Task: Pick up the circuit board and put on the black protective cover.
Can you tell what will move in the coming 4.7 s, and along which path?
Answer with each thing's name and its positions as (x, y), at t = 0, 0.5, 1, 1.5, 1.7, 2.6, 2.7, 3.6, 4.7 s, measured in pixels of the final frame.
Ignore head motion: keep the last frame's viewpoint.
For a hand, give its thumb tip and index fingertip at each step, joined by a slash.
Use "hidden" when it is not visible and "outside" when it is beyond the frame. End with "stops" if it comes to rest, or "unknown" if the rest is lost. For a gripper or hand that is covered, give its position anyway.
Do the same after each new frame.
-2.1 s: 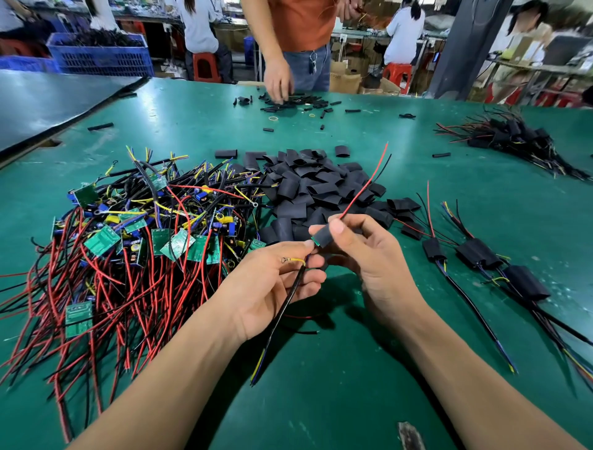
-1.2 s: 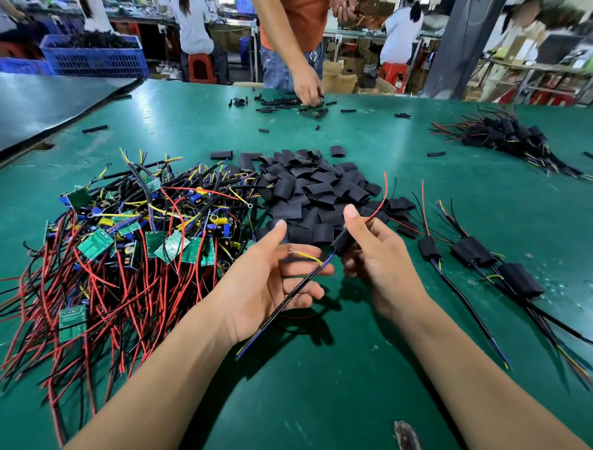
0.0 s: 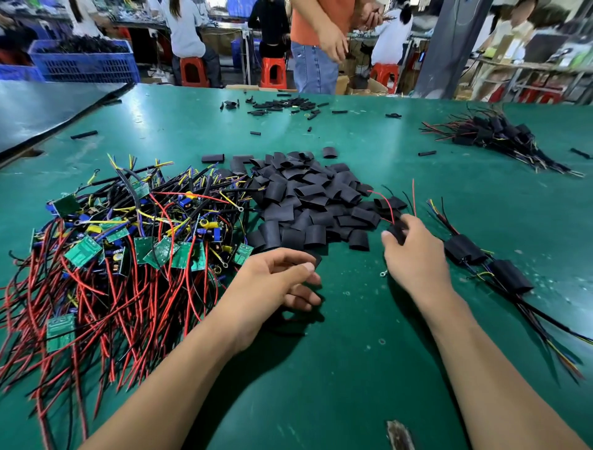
wired circuit board in black sleeve: (397, 232) (401, 237) (405, 242) stops
green circuit board with wires: (243, 253) (243, 253) (243, 253) (245, 265) (253, 263) (347, 199) (348, 208) (340, 248) (319, 290)
left hand: (307, 267)/(311, 264) (300, 263)/(304, 269) (315, 267)/(293, 295) (319, 271)/(295, 291) (317, 264)/(294, 287) (295, 254)/(295, 236) (294, 249)/(292, 231) (329, 247)/(331, 239) (338, 294)/(326, 277)
right hand: (387, 231)/(403, 216) (373, 231)/(383, 212) unknown

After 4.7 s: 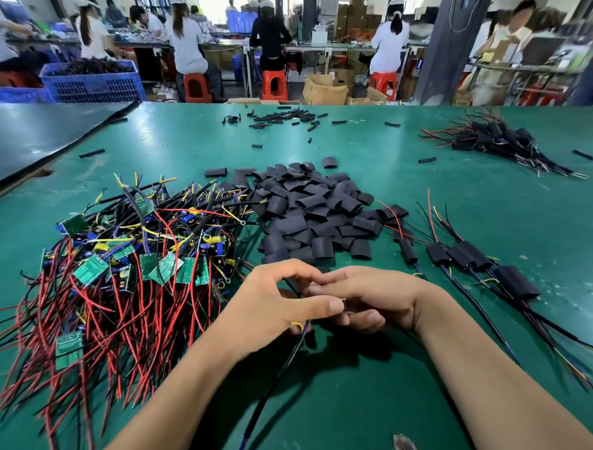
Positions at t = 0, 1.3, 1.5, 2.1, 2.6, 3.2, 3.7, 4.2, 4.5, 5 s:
green circuit board with wires: (320, 302) (291, 296) (282, 292) (267, 297) (263, 298) (271, 300) (269, 296) (283, 291) (310, 265) (306, 268)
black protective sleeve: (315, 279) (315, 279) (315, 279) (316, 273) (303, 255) (359, 210) (357, 213) (319, 240) (350, 223) (321, 245)
left hand: (339, 306)/(328, 288) (309, 274)/(311, 285) (295, 267)/(301, 274) (290, 255)/(294, 268) (296, 255)/(285, 273) (299, 260)/(297, 282) (298, 259)/(292, 281) (300, 252)/(309, 271) (306, 268)/(313, 271) (306, 271)/(315, 278)
right hand: (312, 290)/(311, 305) (311, 251)/(310, 264) (322, 241)/(317, 255) (321, 262)/(318, 257) (309, 259)/(298, 243) (368, 206)/(352, 202) (361, 209)/(348, 202) (322, 239)/(318, 230) (348, 222)/(352, 215) (320, 241)/(318, 233)

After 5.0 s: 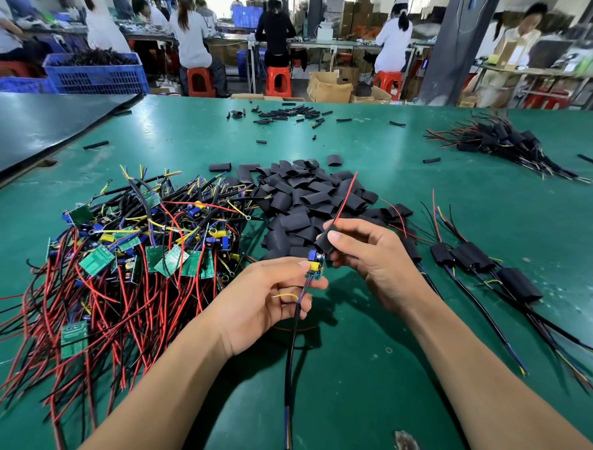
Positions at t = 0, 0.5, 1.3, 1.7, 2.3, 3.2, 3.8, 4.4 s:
green circuit board with wires: (315, 264) (311, 259) (306, 256) (300, 250) (302, 254) (314, 252) stops
black protective sleeve: (328, 241) (321, 242) (316, 247) (314, 245) (315, 252) (321, 239) (312, 248) (312, 246)
left hand: (312, 267)/(321, 275) (307, 261)/(320, 269) (297, 253)/(305, 253) (302, 257)/(302, 242) (303, 262)/(303, 252) (309, 269)/(306, 265) (304, 260)/(301, 265) (299, 259)/(302, 267)
right hand: (326, 238)/(324, 230) (328, 235)/(315, 232) (322, 235)/(313, 229) (318, 240)/(323, 239) (320, 244)/(308, 250) (334, 218)/(315, 225) (323, 234)/(310, 239) (325, 230)/(310, 234)

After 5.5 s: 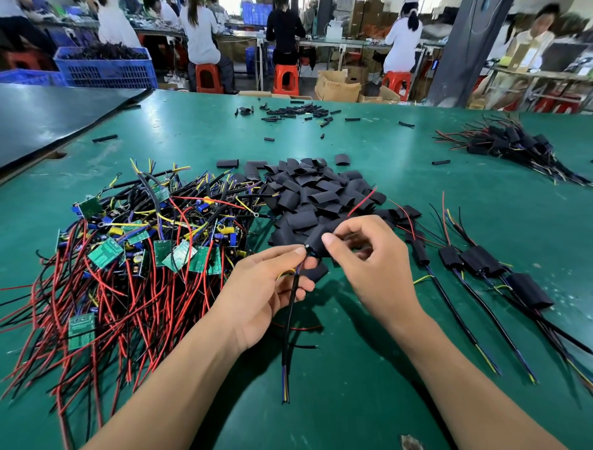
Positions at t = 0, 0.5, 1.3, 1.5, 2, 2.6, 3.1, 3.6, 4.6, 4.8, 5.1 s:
left hand: (305, 253)/(310, 251) (306, 256)/(313, 258) (306, 253)/(318, 255) (307, 251)/(319, 255) (302, 252)/(309, 258) (306, 252)/(316, 257) (305, 246)/(311, 255) (313, 252)/(317, 262) (311, 249)/(319, 253) (309, 250)/(314, 247) (310, 252)/(318, 236)
right hand: (324, 241)/(335, 238) (318, 250)/(323, 240) (320, 256)/(318, 249) (320, 254)/(319, 253) (316, 255)/(317, 258) (318, 250)/(321, 255) (332, 230)/(339, 229) (339, 218)/(320, 221) (338, 224)/(315, 229) (335, 225)/(314, 232) (325, 230)/(316, 247)

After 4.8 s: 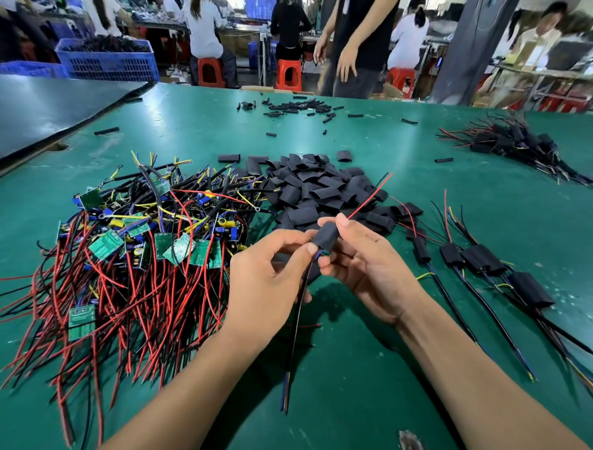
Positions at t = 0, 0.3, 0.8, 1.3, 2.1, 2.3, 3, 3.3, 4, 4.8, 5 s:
green circuit board with wires: (324, 240) (327, 240) (318, 233) (313, 233) (316, 234) (322, 235) (319, 248) (321, 248) (322, 254) (325, 259) (327, 259)
black protective sleeve: (326, 237) (327, 235) (318, 229) (313, 232) (316, 233) (322, 234) (320, 248) (322, 248) (323, 254) (325, 259) (327, 259)
left hand: (311, 246)/(315, 242) (311, 247)/(319, 231) (311, 244)/(313, 226) (310, 247)/(308, 219) (312, 249)/(314, 248) (310, 249)/(318, 253) (304, 248)/(308, 248) (305, 247)/(312, 250) (309, 254)/(313, 263) (309, 253)/(321, 250) (310, 254)/(320, 250)
right hand: (337, 220)/(315, 227) (327, 226)/(317, 243) (318, 238)/(306, 241) (319, 245)/(315, 219) (317, 250)/(322, 226) (323, 242)/(320, 229) (324, 233)/(313, 243) (327, 233)/(317, 241) (315, 243)/(317, 247) (316, 236)/(318, 257) (319, 237)/(321, 259)

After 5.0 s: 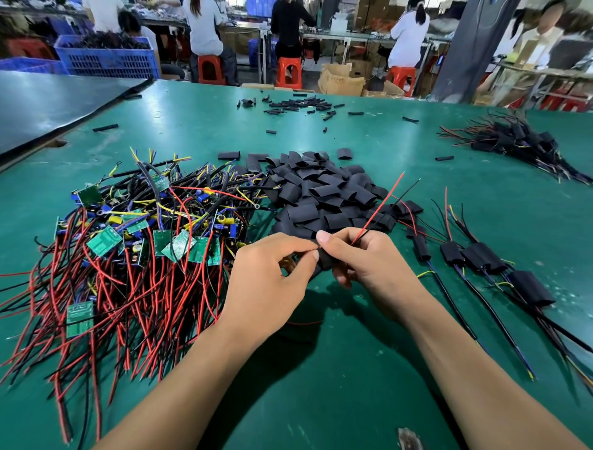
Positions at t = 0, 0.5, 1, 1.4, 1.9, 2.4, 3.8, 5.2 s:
green circuit board with wires: (327, 257) (327, 263) (330, 251) (326, 240) (318, 232) (322, 231) (444, 240) (427, 253)
black protective sleeve: (327, 257) (327, 263) (331, 250) (327, 238) (318, 232) (322, 231) (444, 240) (427, 253)
left hand: (310, 252)/(319, 247) (314, 259)/(319, 260) (316, 259)/(318, 258) (313, 251)/(320, 258) (302, 243)/(315, 251) (307, 242)/(315, 251) (301, 243)/(308, 252) (324, 294)/(318, 292)
right hand: (319, 234)/(320, 256) (313, 236)/(323, 266) (327, 225)/(331, 241) (331, 223)/(323, 235) (336, 218)/(322, 225) (336, 214)/(315, 213) (449, 236)/(426, 231) (231, 211)/(243, 221)

